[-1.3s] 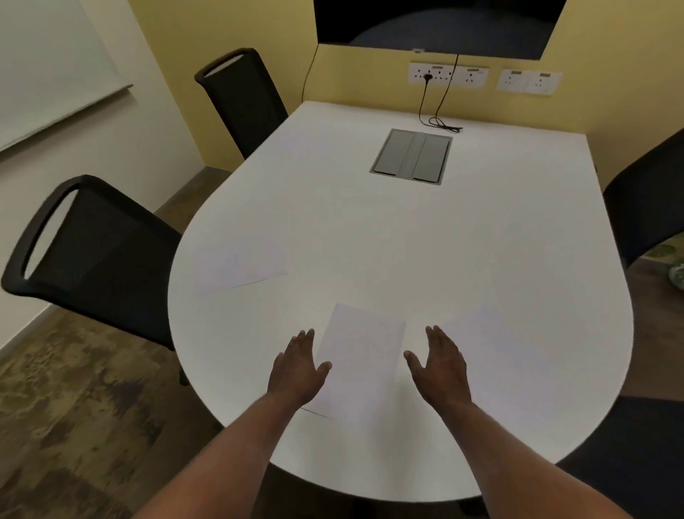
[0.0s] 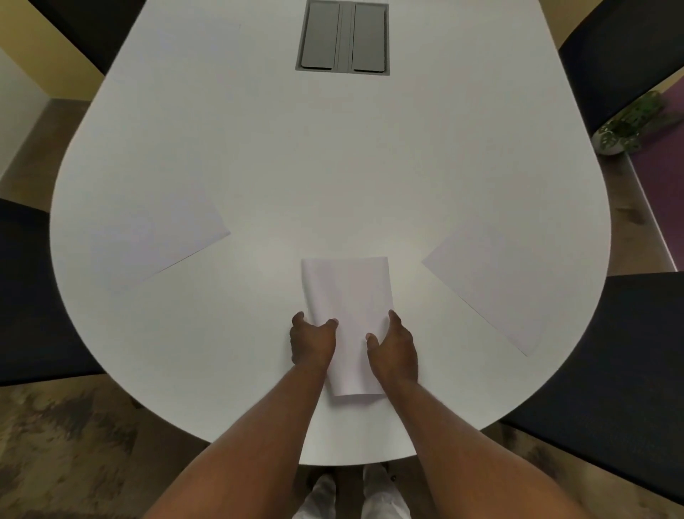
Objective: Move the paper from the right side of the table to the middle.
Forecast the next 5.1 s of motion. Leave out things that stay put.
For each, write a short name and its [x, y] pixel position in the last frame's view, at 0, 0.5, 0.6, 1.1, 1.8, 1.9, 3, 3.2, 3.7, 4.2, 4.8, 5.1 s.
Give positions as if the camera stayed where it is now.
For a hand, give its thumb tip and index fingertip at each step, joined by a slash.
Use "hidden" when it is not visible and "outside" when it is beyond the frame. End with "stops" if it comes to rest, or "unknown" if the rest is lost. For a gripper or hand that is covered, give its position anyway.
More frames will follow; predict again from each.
white sheet of paper: [351, 324] [353, 320] [351, 315] [339, 295] [408, 274] [440, 276] outside outside outside outside outside outside
left hand: [333, 320]/[301, 316] [336, 321]/[335, 315] [334, 319]/[335, 309] [315, 304]/[329, 286] [354, 249]/[356, 250] [383, 243]/[381, 250] outside outside outside outside outside outside
right hand: [371, 334]/[393, 314] [371, 330]/[396, 311] [370, 326]/[393, 309] [373, 288]/[381, 275] [489, 237]/[485, 250] [535, 230]/[526, 246] outside outside outside outside outside outside

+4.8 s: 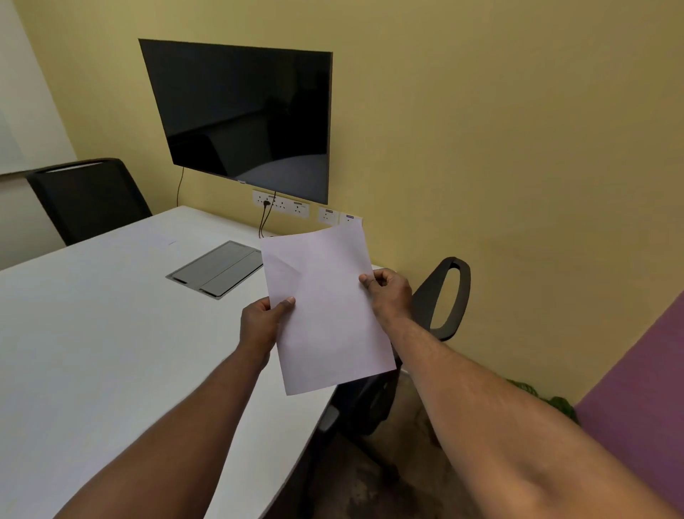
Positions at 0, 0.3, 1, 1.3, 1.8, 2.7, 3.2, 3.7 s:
white sheet of paper: [326, 306] [340, 267] [331, 262] [328, 268] [321, 296] [315, 316] stops
left hand: [294, 303]/[293, 304] [313, 265]/[313, 268] [311, 280]/[306, 276] [312, 286]/[307, 284] [308, 316]/[289, 312] [306, 330]/[293, 326] [308, 329]/[291, 321] [311, 304]/[290, 298]
right hand: [364, 276]/[364, 284] [367, 239]/[368, 244] [334, 242]/[337, 247] [334, 258]/[329, 257] [325, 286]/[321, 283] [322, 307]/[313, 300] [322, 304]/[313, 298] [326, 280]/[318, 272]

